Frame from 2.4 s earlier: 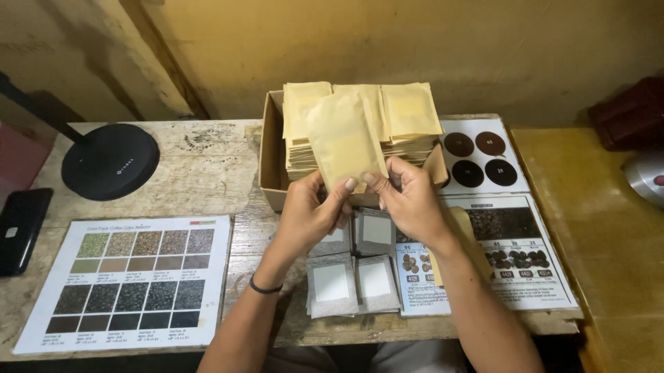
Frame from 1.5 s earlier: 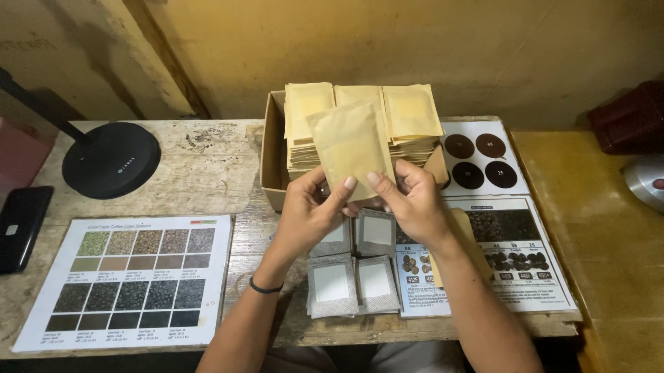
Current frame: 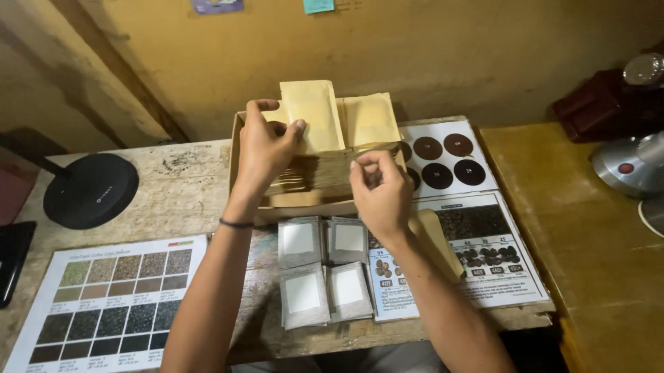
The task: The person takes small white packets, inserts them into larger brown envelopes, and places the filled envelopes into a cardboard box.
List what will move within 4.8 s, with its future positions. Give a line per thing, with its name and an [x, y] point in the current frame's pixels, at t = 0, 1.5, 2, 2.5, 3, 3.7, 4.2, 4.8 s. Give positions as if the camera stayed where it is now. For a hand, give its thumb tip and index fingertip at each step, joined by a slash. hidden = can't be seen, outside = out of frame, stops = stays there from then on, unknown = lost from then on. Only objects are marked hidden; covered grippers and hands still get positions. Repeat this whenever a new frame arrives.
brown paper envelope: [438, 240] [438, 240] [438, 240] [430, 249] [432, 249] [408, 255] [317, 166] [295, 170]
left hand: [301, 122]/[274, 105] [319, 173]/[327, 162] [352, 279]/[372, 269] [415, 298]/[417, 277] [421, 290]/[419, 278] [392, 249]/[389, 231] [270, 151]/[276, 157] [325, 196]/[314, 183]
right hand: [353, 164]/[356, 165] [356, 161]/[357, 179] [421, 256]/[412, 244] [442, 290]/[428, 265] [442, 287]/[431, 267] [425, 237]/[417, 242] [351, 152]/[352, 160] [322, 185]/[318, 185]

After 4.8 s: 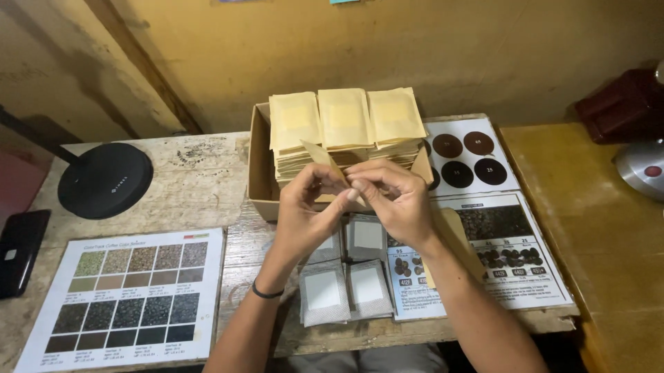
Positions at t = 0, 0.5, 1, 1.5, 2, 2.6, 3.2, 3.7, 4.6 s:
brown paper envelope: [327, 164] [331, 168] [318, 171] [328, 172] [339, 163] [346, 166] [347, 164] [355, 161] [285, 184]
left hand: [358, 192]/[346, 178] [349, 190]/[341, 183] [347, 187]/[344, 191] [333, 183]/[331, 182] [298, 161]/[301, 166] [306, 166]/[308, 168] [306, 170]/[307, 167] [315, 177]/[313, 176] [270, 162]/[272, 144]
right hand: [355, 179]/[350, 179] [351, 182]/[348, 179] [358, 187]/[353, 173] [356, 180]/[352, 181] [380, 164]/[380, 172] [383, 159]/[382, 157] [391, 161]/[385, 158] [399, 155]/[396, 155] [288, 254]/[308, 224]

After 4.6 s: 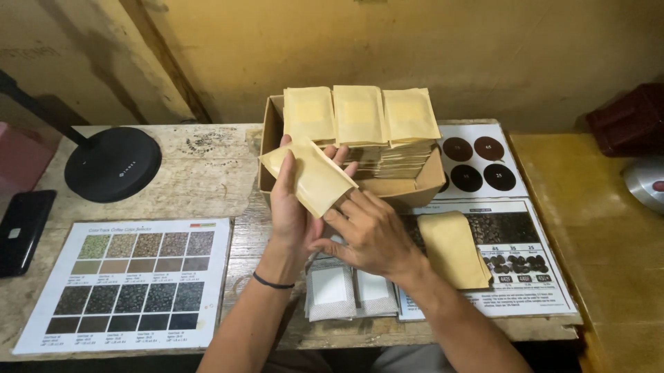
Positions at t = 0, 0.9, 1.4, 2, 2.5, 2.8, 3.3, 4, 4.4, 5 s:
brown paper envelope: [310, 175] [310, 174] [312, 175] [302, 170] [289, 162] [293, 160] [303, 166] stops
small white packet: [376, 234] [376, 234] [376, 236] [389, 227] [351, 193] [349, 199] [352, 208] [355, 217] stops
left hand: [288, 153]/[289, 136] [279, 151]/[289, 132] [282, 154]/[291, 131] [264, 150]/[275, 131] [246, 147]/[255, 124] [253, 146]/[257, 122] [262, 149]/[266, 123] [273, 150]/[275, 124] [275, 149]/[278, 119] [271, 148]/[275, 117]
right hand: [305, 246]/[324, 218] [377, 241]/[397, 229] [364, 246]/[400, 226] [386, 225]/[394, 218] [343, 178]/[343, 183] [340, 185]/[335, 191] [344, 193]/[337, 202] [351, 189]/[338, 204] [345, 190]/[336, 199] [348, 195]/[348, 197]

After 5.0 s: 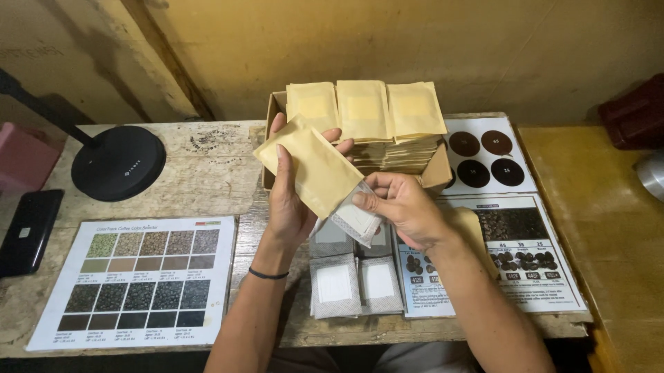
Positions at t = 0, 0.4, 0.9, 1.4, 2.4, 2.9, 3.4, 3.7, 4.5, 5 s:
brown paper envelope: [310, 167] [304, 166] [305, 167] [304, 166] [309, 159] [322, 147] [328, 144] [316, 169] [302, 168] [304, 169]
small white packet: [356, 214] [354, 210] [354, 211] [356, 208] [368, 195] [387, 180] [397, 177] [367, 211] [343, 210] [343, 214]
left hand: [274, 149]/[277, 116] [266, 147]/[274, 114] [264, 148]/[269, 114] [262, 148]/[270, 115] [302, 146]/[309, 134] [368, 169]/[355, 177] [361, 176]/[352, 172] [296, 160]/[287, 134] [284, 147]/[315, 129] [289, 148]/[321, 131]
right hand: [353, 194]/[353, 196] [348, 198]/[349, 188] [347, 205]/[351, 188] [347, 195]/[353, 177] [355, 188]/[366, 169] [371, 172]/[390, 146] [361, 181]/[375, 154] [361, 194]/[356, 188] [348, 212]/[340, 205] [347, 211]/[337, 207]

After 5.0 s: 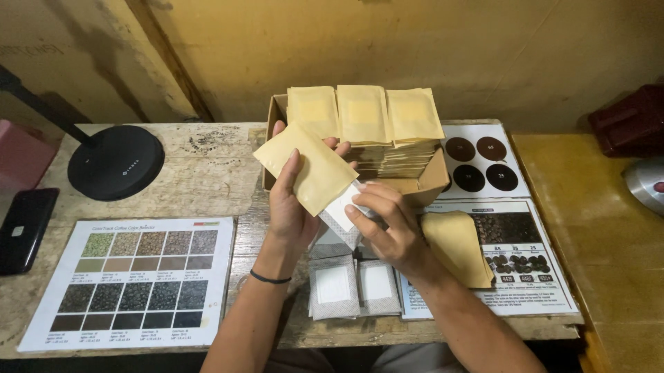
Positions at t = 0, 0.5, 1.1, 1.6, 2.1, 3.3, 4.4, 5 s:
small white packet: [345, 212] [351, 214] [372, 184] [377, 180] [373, 179] [325, 212] [321, 207] hidden
left hand: [293, 148]/[325, 132] [286, 145]/[329, 132] [299, 151]/[315, 123] [302, 136]/[322, 148] [298, 150]/[297, 140] [274, 154]/[327, 139] [287, 148]/[328, 149] [296, 150]/[335, 151]
right hand: [350, 210]/[341, 206] [352, 205]/[344, 202] [353, 182]/[359, 168] [354, 181]/[363, 168] [364, 176]/[366, 172] [335, 213]/[347, 207] [327, 218]/[320, 199] [326, 221]/[335, 200]

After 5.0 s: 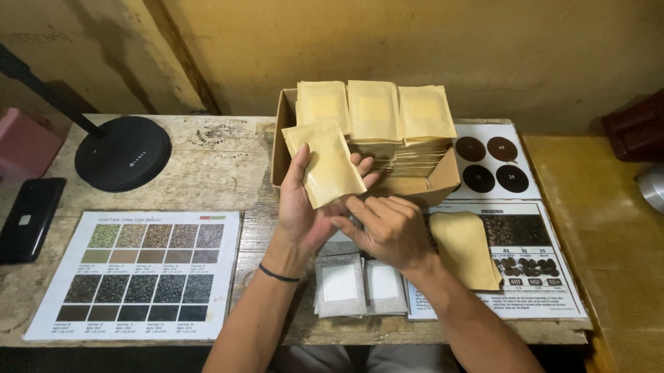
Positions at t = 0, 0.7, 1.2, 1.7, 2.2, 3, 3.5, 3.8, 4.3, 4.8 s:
brown paper envelope: [325, 163] [342, 163] [361, 144] [362, 145] [365, 166] [373, 170] [313, 110] [324, 104] [328, 109] [331, 113]
left hand: [306, 147]/[346, 148] [339, 150]/[358, 152] [379, 178]/[369, 169] [378, 177]/[365, 173] [380, 178]/[369, 174] [373, 182]/[363, 177] [307, 118]/[287, 113] [316, 105]/[299, 103] [317, 113]/[299, 104] [327, 164]/[326, 157]
right hand: [336, 220]/[345, 199] [388, 186]/[390, 184] [382, 177]/[387, 183] [381, 175]/[388, 189] [371, 178]/[378, 185] [379, 180]/[388, 187] [398, 165]/[398, 161] [398, 164]/[399, 162] [396, 165]/[397, 164] [398, 166]/[399, 185]

